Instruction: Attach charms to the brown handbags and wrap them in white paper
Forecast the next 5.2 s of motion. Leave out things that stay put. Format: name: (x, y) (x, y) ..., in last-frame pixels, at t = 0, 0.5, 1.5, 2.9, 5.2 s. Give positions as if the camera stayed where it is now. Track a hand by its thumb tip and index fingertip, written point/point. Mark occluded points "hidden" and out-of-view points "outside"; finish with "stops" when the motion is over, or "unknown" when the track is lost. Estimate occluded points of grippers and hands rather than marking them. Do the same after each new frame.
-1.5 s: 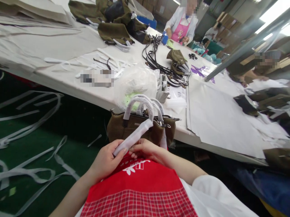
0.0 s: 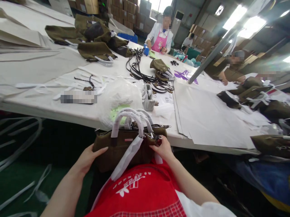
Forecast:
brown handbag with white-wrapped handles: (127, 151) (129, 156) (145, 152) (132, 173) (133, 152)
brown handbag with white-wrapped handles: (143, 131) (143, 131) (143, 131) (120, 159) (132, 133)
left hand: (109, 147)/(106, 143) (109, 162)/(112, 148) (128, 158)/(127, 147) (96, 188)/(98, 179) (105, 123)/(111, 130)
right hand: (151, 146)/(156, 141) (156, 150)/(159, 143) (167, 143)/(168, 137) (157, 172)/(154, 163) (162, 147)/(157, 141)

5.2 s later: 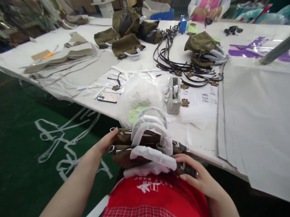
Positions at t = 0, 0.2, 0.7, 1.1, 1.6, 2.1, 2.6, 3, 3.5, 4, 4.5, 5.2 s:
brown handbag with white-wrapped handles: (147, 160) (151, 155) (152, 175) (113, 194) stops
brown handbag with white-wrapped handles: (147, 140) (151, 136) (149, 152) (121, 173) (122, 163) (129, 157) (127, 158) (126, 156) (127, 161) (132, 161) (132, 162) (133, 156)
flower-shaped charm with dark cord: (153, 129) (153, 129) (153, 129) (153, 129) (134, 150) (136, 156) (133, 158) (137, 155) (143, 152) (139, 149) (142, 148) hidden
left hand: (119, 126)/(128, 131) (132, 124)/(134, 130) (128, 161)/(136, 156) (84, 180)/(111, 175) (111, 167)/(118, 164) (112, 169)/(120, 164) (111, 169)/(118, 159) (117, 176)/(124, 161) (105, 181)/(114, 183) (114, 164)/(119, 156) (114, 163)/(121, 159) (118, 161)/(125, 160)
right hand: (181, 176)/(175, 162) (185, 174)/(178, 161) (205, 143)/(195, 136) (145, 201)/(149, 204) (123, 174)/(124, 178) (123, 171)/(120, 162) (122, 172)/(125, 170) (125, 166)/(125, 163) (126, 163)/(126, 159) (123, 160)/(125, 155) (128, 158)/(126, 151) (125, 165)/(125, 163)

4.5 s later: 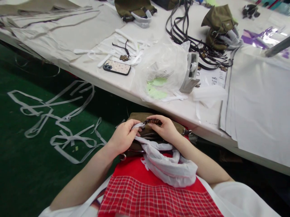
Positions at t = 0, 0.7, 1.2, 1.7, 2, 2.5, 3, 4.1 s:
brown handbag with white-wrapped handles: (153, 128) (152, 124) (149, 122) (147, 122) (147, 122) (147, 125) (151, 121) (148, 124)
left hand: (138, 128)/(142, 126) (140, 127)/(144, 127) (141, 129)/(146, 128) (140, 127)/(145, 128) (140, 127)/(144, 128) (137, 128)/(142, 132) unknown
right hand: (149, 125)/(147, 119) (147, 130)/(146, 130) (147, 130)/(146, 131) (146, 131)/(145, 132) (146, 133)/(144, 132) (143, 139)/(141, 136) (144, 132)/(139, 130) (145, 132)/(144, 134)

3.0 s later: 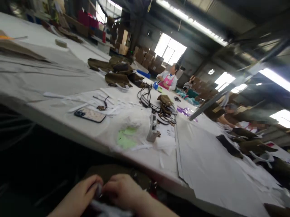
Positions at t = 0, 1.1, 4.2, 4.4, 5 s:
brown handbag with white-wrapped handles: (118, 177) (115, 182) (120, 181) (115, 186) (114, 188)
right hand: (106, 198)/(99, 196) (108, 197)/(106, 200) (100, 212)/(99, 212) (99, 212)/(99, 213) (97, 205)/(96, 208)

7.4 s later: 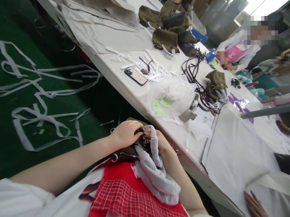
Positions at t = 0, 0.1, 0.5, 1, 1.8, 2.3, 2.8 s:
brown handbag with white-wrapped handles: (143, 131) (143, 131) (143, 131) (144, 132) (151, 137) (151, 138) (151, 139)
left hand: (142, 132)/(143, 130) (142, 130)/(143, 130) (136, 131)/(139, 130) (140, 131)/(140, 134) (130, 140)/(130, 138) (132, 141)/(129, 140) (133, 137)/(129, 140)
right hand: (144, 132)/(145, 135) (143, 132)/(144, 134) (140, 133)/(140, 133) (141, 140)/(139, 142) (134, 140)/(134, 139) stops

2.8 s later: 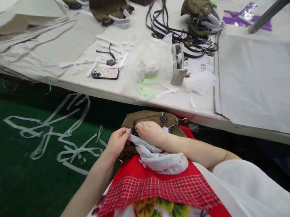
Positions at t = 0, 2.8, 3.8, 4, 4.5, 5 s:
brown handbag with white-wrapped handles: (152, 122) hidden (147, 121) (148, 121) (145, 110) (147, 112)
flower-shaped charm with dark cord: hidden (190, 71) (191, 64) stops
right hand: (138, 131)/(138, 131) (211, 49)/(209, 49) (179, 144)/(163, 135) (168, 123)/(166, 122) (171, 106)/(170, 106) (174, 108)/(170, 105)

